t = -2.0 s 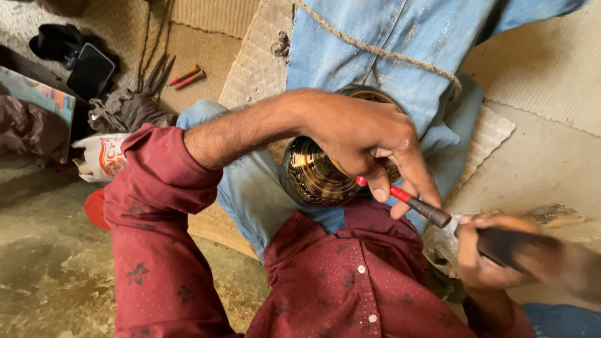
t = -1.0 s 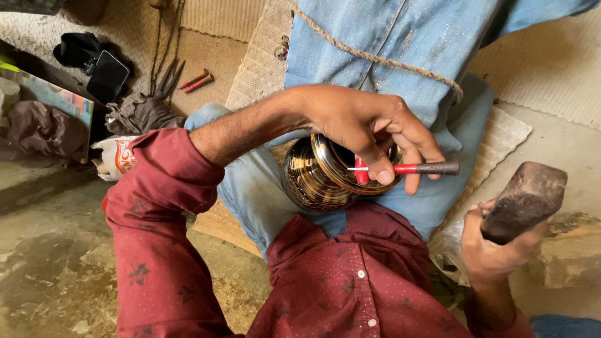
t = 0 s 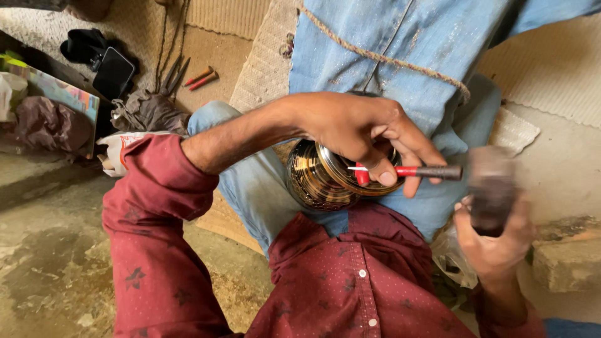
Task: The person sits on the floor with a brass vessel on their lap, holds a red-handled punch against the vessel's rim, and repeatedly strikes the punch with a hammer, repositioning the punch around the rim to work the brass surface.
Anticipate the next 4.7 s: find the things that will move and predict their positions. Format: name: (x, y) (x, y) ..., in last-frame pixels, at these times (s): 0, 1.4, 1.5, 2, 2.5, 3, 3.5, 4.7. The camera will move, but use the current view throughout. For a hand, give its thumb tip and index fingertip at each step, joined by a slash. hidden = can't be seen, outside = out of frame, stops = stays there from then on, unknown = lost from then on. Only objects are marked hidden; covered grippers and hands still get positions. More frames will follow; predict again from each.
red-handled metal punch: (409, 172) (380, 126) (381, 126) (275, 83) (275, 116) (265, 116) (261, 158) (280, 86)
dark wooden mallet stick: (491, 192) (569, 74) (495, 104) outside hidden hidden hidden hidden
engraved brass vessel: (338, 163) (338, 163) (338, 163) (338, 163) (338, 163) (338, 163) (353, 144) (350, 151)
left hand: (388, 193)/(444, 175) (378, 156)/(393, 97) (380, 156)/(393, 96) (290, 103)/(268, 65) (284, 128)/(291, 106) (278, 119)/(278, 105) (268, 163)/(266, 142) (294, 91)/(290, 61)
right hand: (462, 210)/(514, 190) (528, 149)/(523, 86) (538, 142)/(529, 82) (530, 136)/outside (460, 183)/(483, 160) (345, 239)/(373, 180) (381, 161)/(372, 150) (477, 195)/(488, 163)

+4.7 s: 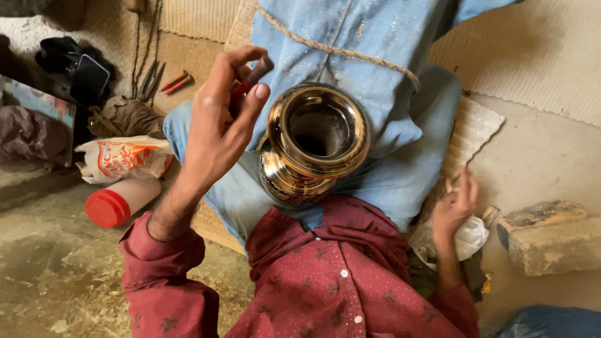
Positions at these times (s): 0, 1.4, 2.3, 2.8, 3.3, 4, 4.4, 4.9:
red-handled metal punch: (248, 84) (256, 100) (253, 99) (248, 101) (246, 95) (284, 102) (320, 118) (365, 128)
left hand: (262, 88)/(256, 60) (261, 109)/(272, 79) (257, 107)/(269, 80) (250, 109)/(263, 82) (252, 102)/(261, 72) (286, 116)/(290, 90) (332, 141)/(324, 93) (368, 149)/(380, 105)
right hand: (456, 187)/(464, 155) (460, 151)/(464, 119) (459, 141)/(480, 111) (437, 157)/(433, 144) (435, 146)/(432, 132) (489, 117)/(480, 121) (427, 173)/(431, 147) (482, 172)/(518, 144)

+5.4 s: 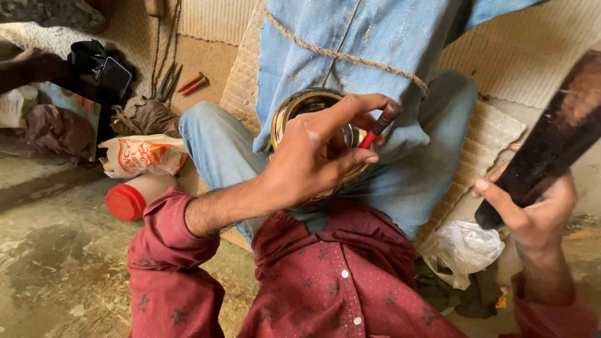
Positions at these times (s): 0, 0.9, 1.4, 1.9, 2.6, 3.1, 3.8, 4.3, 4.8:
red-handled metal punch: (375, 132) (393, 145) (407, 166) (408, 182) (407, 188) (384, 138) (389, 144) (382, 130) (374, 138)
dark wooden mallet stick: (547, 139) (535, 126) (513, 177) (468, 200) (460, 217) (485, 162) (485, 144) (489, 109) (552, 104)
left hand: (374, 157)/(385, 103) (383, 166)/(416, 117) (383, 181)/(437, 147) (377, 194)/(442, 172) (384, 195)/(443, 194) (375, 162)/(417, 112) (383, 169)/(427, 122) (378, 156)/(404, 99) (367, 161)/(386, 107)
right hand: (482, 179)/(510, 163) (493, 182)/(530, 136) (448, 211)/(474, 193) (438, 214)/(465, 213) (430, 218)/(489, 215) (446, 190)/(499, 161) (457, 187)/(496, 130) (472, 171)/(486, 102) (498, 152)/(517, 139)

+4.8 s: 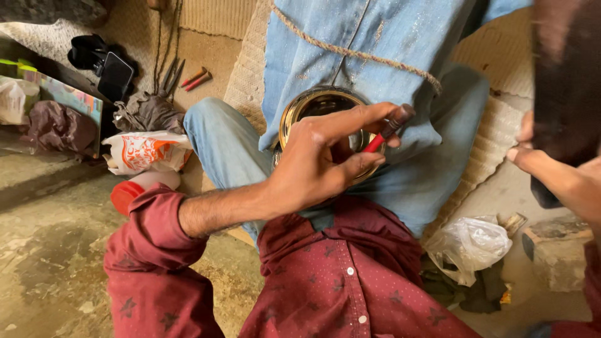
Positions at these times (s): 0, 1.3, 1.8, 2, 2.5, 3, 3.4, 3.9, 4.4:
red-handled metal punch: (383, 136) (410, 181) (407, 200) (403, 208) (399, 153) (401, 163) (401, 156) (387, 132) (383, 148)
dark wooden mallet stick: (566, 99) (513, 204) (471, 225) (511, 257) (484, 184) (534, 183) (491, 162) (503, 120) (550, 112)
left hand: (375, 160)/(396, 104) (378, 197)/(443, 176) (379, 209)/(441, 208) (373, 211)/(434, 219) (388, 178)/(441, 135) (388, 184)/(444, 155) (387, 179)/(442, 142) (376, 159)/(397, 104) (375, 168)/(397, 125)
right hand: (508, 148)/(528, 135) (441, 218)/(499, 202) (436, 224)/(475, 220) (441, 222)/(477, 234) (447, 201)/(497, 184) (465, 199)/(509, 185) (462, 195)/(497, 155) (477, 177)/(496, 112) (499, 173)/(531, 136)

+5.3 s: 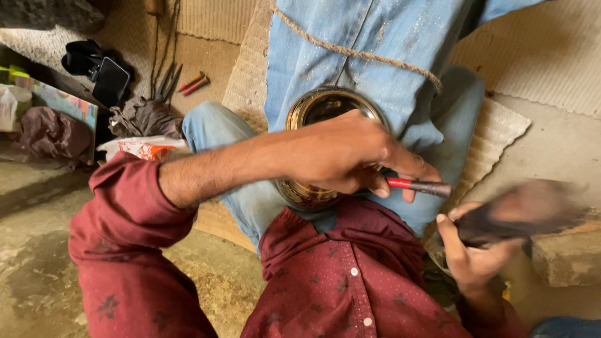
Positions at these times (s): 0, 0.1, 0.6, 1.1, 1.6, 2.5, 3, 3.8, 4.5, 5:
red-handled metal punch: (411, 185) (410, 193) (402, 211) (408, 155) (403, 166) (390, 137) (387, 145) (409, 174) (395, 214) (405, 145)
dark wooden mallet stick: (512, 216) (511, 221) (467, 248) (485, 204) (526, 213) (472, 129) (547, 118) (516, 201) (505, 277) (519, 236)
left hand: (382, 195)/(445, 177) (378, 200)/(443, 191) (376, 213)/(439, 229) (386, 178)/(441, 139) (387, 188)/(448, 160) (379, 163)/(409, 107) (376, 157)/(405, 118) (381, 191)/(440, 164) (366, 212)/(426, 231) (381, 161)/(433, 147)
right hand: (444, 216)/(522, 208) (447, 218)/(520, 212) (443, 219)/(457, 221) (440, 207)/(491, 195) (479, 211)/(575, 202) (465, 179)/(488, 121) (490, 172)/(524, 137) (452, 222)/(518, 197) (446, 224)/(462, 228) (444, 209)/(465, 214)

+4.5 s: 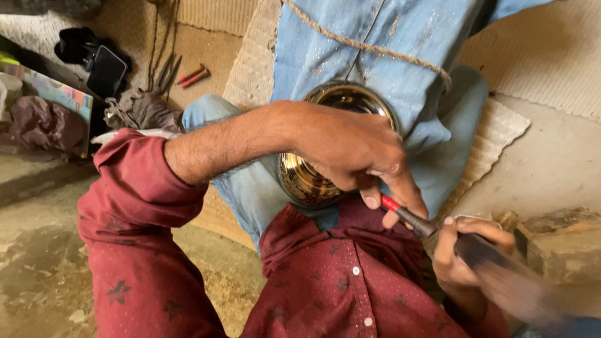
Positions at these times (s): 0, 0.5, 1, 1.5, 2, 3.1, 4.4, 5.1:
red-handled metal punch: (400, 210) (415, 141) (403, 209) (408, 283) (99, 196) hidden hidden (138, 129)
dark wooden mallet stick: (502, 274) (515, 234) (465, 134) (469, 139) (477, 138) (449, 203) (449, 170) (449, 172)
left hand: (370, 208)/(432, 228) (389, 158)/(444, 143) (354, 199)/(410, 197) (383, 291)/(428, 315) (85, 187)/(67, 180) outside (281, 31)/(271, 19) (143, 138)/(142, 134)
right hand: (445, 222)/(461, 226) (442, 207)/(463, 212) (422, 165)/(454, 143) (426, 160)/(458, 139) (433, 159)/(466, 133) (448, 183)/(471, 165) (439, 174)/(469, 154) (454, 172)/(477, 151)

